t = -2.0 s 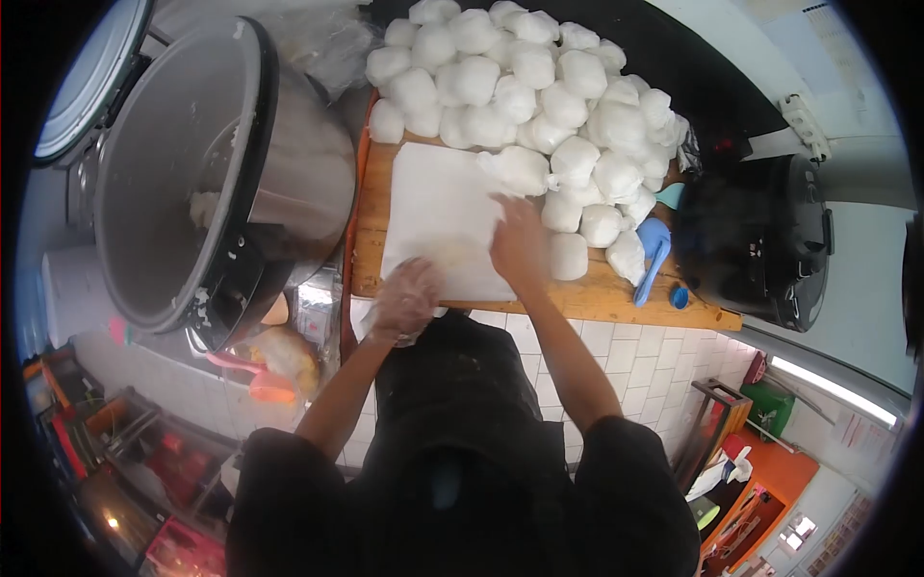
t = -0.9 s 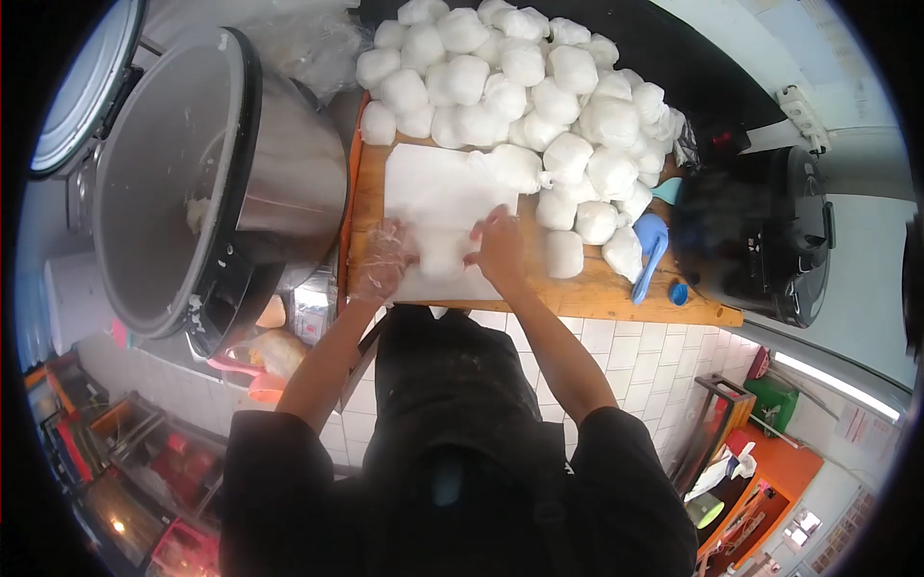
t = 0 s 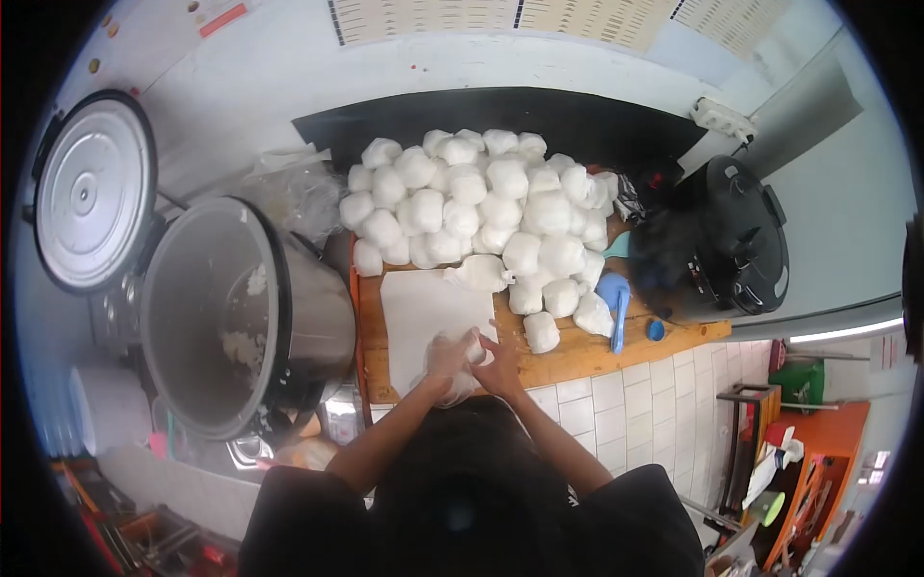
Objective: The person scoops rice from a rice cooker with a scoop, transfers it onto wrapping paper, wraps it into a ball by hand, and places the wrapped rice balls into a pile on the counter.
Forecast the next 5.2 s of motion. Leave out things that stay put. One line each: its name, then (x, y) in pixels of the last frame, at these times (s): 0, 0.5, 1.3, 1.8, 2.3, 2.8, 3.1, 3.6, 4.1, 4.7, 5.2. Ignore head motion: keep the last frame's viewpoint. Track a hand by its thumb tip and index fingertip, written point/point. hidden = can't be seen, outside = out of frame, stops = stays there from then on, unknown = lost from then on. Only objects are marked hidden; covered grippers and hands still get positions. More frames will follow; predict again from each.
blue plastic rice scoop: (615, 297) (615, 297) (619, 292) (198, 310) (231, 324) (276, 326) (233, 305) (252, 277) (228, 310) (238, 382) (193, 346)
rice ball in white wrapping paper: (471, 351) (530, 234) hidden hidden hidden hidden hidden hidden hidden hidden hidden
gray rice cooker inner pot: (209, 317) (209, 317) (209, 317) (238, 314) (221, 318) (217, 323) (220, 323) (220, 321) (229, 318) (238, 313) (214, 318)
left hand: (475, 329)/(471, 333) (542, 232)/(531, 212) (450, 189)/(403, 156) (162, 356)/(134, 347) (155, 366)/(133, 346) (153, 366)/(133, 346) (151, 366)/(130, 347) (151, 368)/(130, 349) (151, 366)/(133, 350) (149, 364)/(134, 353) (120, 317)/(126, 312)
right hand: (463, 355)/(476, 329) (535, 274)/(548, 231) (620, 307)/(625, 298) (215, 288)/(228, 273) (224, 315)/(225, 303) (266, 310)/(268, 299) (237, 299)/(231, 287) (250, 282)/(251, 270) (219, 303)/(248, 304) (220, 371)/(240, 364) (180, 345)/(199, 372)

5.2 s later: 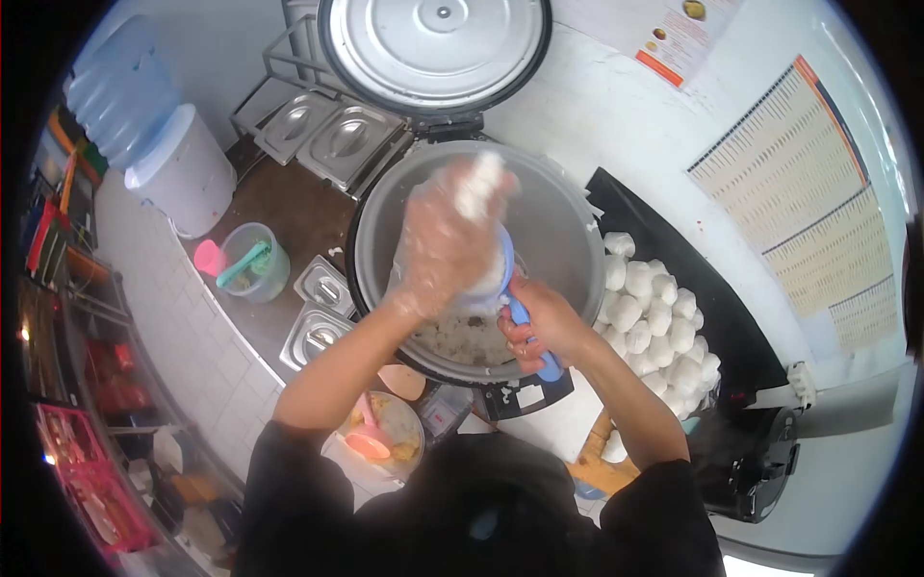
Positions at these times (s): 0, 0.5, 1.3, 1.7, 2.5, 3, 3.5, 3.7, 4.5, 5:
blue plastic rice scoop: (498, 277) (536, 280) (552, 400) (623, 420) (667, 458) stops
rice ball in white wrapping paper: hidden hidden hidden (565, 398) (569, 400) (569, 399) (569, 399) (569, 401) (555, 402) (550, 417)
left hand: (511, 190)/(496, 185) (582, 233)/(576, 196) (539, 406)/(549, 372) (538, 410)/(554, 373) (533, 409)/(551, 379) (538, 413)/(550, 381) (515, 401)/(521, 394) (521, 409)/(527, 399) (561, 410)/(553, 375) (542, 405)/(535, 382)
right hand: (507, 271)/(508, 311) (559, 271)/(537, 317) (566, 412)/(580, 399) (632, 441)/(635, 438) (570, 424)/(593, 408) (580, 430)/(584, 429) (598, 437)/(602, 424) (587, 449)/(592, 431) (565, 391)/(572, 372) (555, 437)/(562, 415)

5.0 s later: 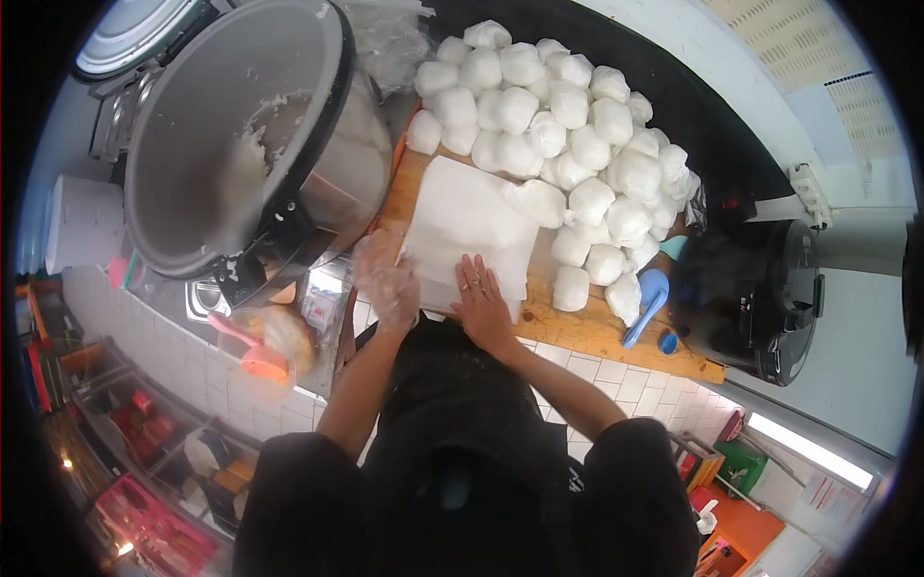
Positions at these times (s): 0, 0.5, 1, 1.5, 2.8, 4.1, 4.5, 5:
blue plastic rice scoop: (651, 294) (651, 294) (651, 294) (651, 294) (685, 293) (162, 135) (129, 153) (119, 141)
rice ball in white wrapping paper: (446, 271) (458, 263) (483, 268) (525, 259) hidden hidden hidden hidden
left hand: (427, 259)/(408, 232) (429, 253)/(427, 234) (481, 263)/(479, 256) (522, 235)/(516, 232) (231, 389)/(237, 330) (96, 158)/(87, 133) (92, 78)/(114, 84) (138, 55)/(156, 41)
right hand: (461, 295)/(459, 265) (490, 260)/(498, 250) (485, 260)/(484, 261) (518, 274)/(545, 243) (663, 310)/(680, 315) (189, 143)/(202, 160) (157, 124)/(179, 173) (143, 121)/(162, 177)

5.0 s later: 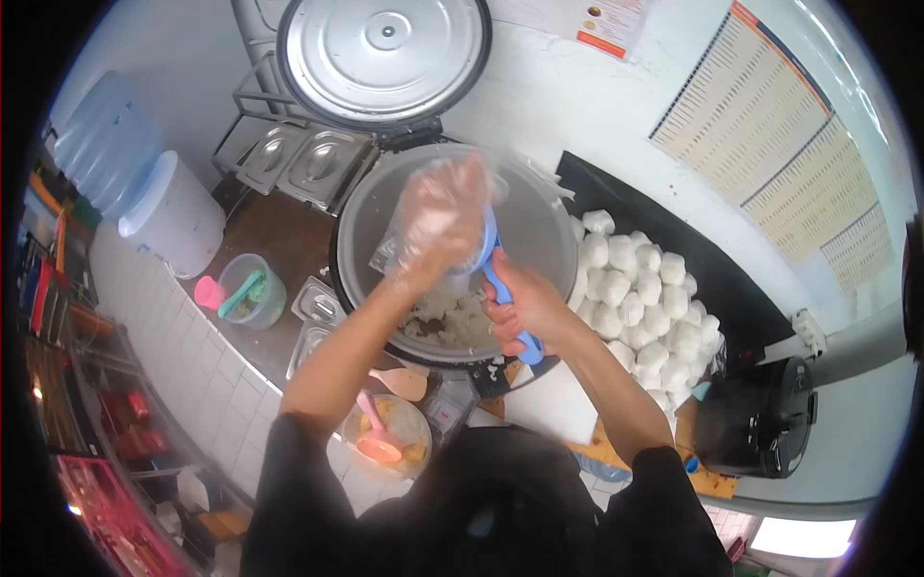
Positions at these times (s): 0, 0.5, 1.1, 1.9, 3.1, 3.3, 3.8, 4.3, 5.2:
blue plastic rice scoop: (484, 248) (531, 261) (571, 376) (685, 430) stops
rice ball in white wrapping paper: hidden hidden hidden (573, 373) (570, 387) (570, 387) (558, 401) (559, 393) (563, 384)
left hand: (499, 182)/(487, 169) (429, 103)/(419, 96) (537, 390)/(534, 358) (571, 387)/(563, 347) (508, 391)/(517, 378) (514, 389)/(511, 375) (519, 407)/(518, 399) (552, 395)/(551, 374) (560, 391)/(543, 354)
right hand: (494, 243)/(490, 291) (580, 279)/(548, 325) (587, 396)/(593, 396) (575, 392)/(589, 370) (593, 401)/(596, 386) (564, 414)/(566, 394) (587, 419)/(593, 400) (565, 375)/(562, 355) (568, 370)/(573, 351)

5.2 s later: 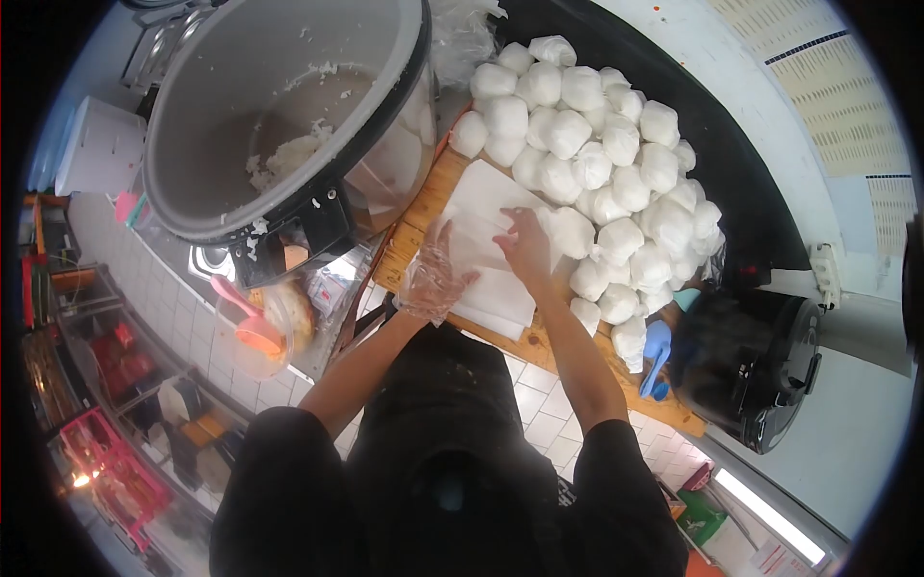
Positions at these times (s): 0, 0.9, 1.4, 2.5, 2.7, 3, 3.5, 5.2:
rice ball in white wrapping paper: (476, 260) (471, 285) (479, 281) hidden hidden hidden hidden hidden
left hand: (474, 270)/(449, 216) (444, 291)/(445, 271) (458, 275)/(457, 267) unknown
right hand: (493, 240)/(501, 215) (494, 319)/(499, 296) (480, 290)/(496, 278) unknown

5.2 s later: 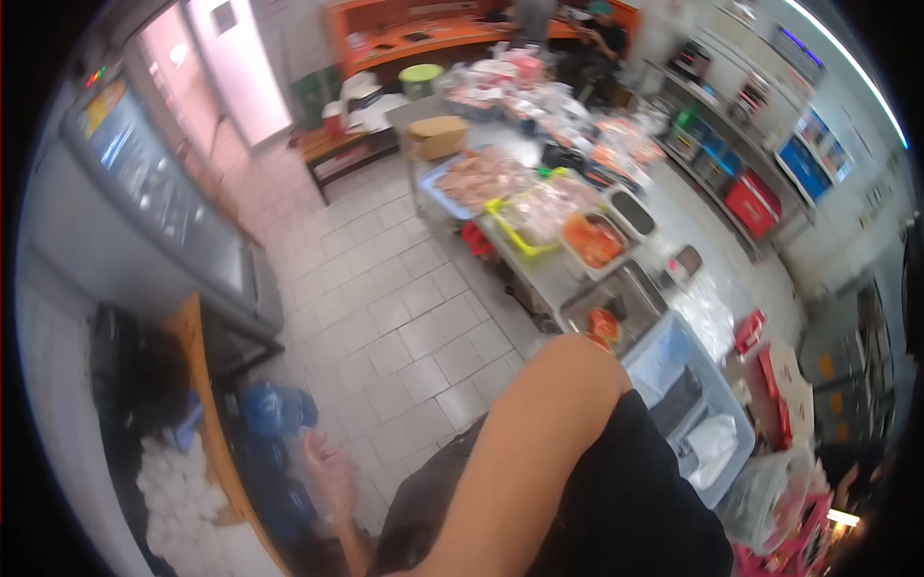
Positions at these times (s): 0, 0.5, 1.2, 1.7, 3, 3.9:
blue plastic rice scoop: (188, 430) (188, 430) (188, 430) (188, 430) (140, 514) outside

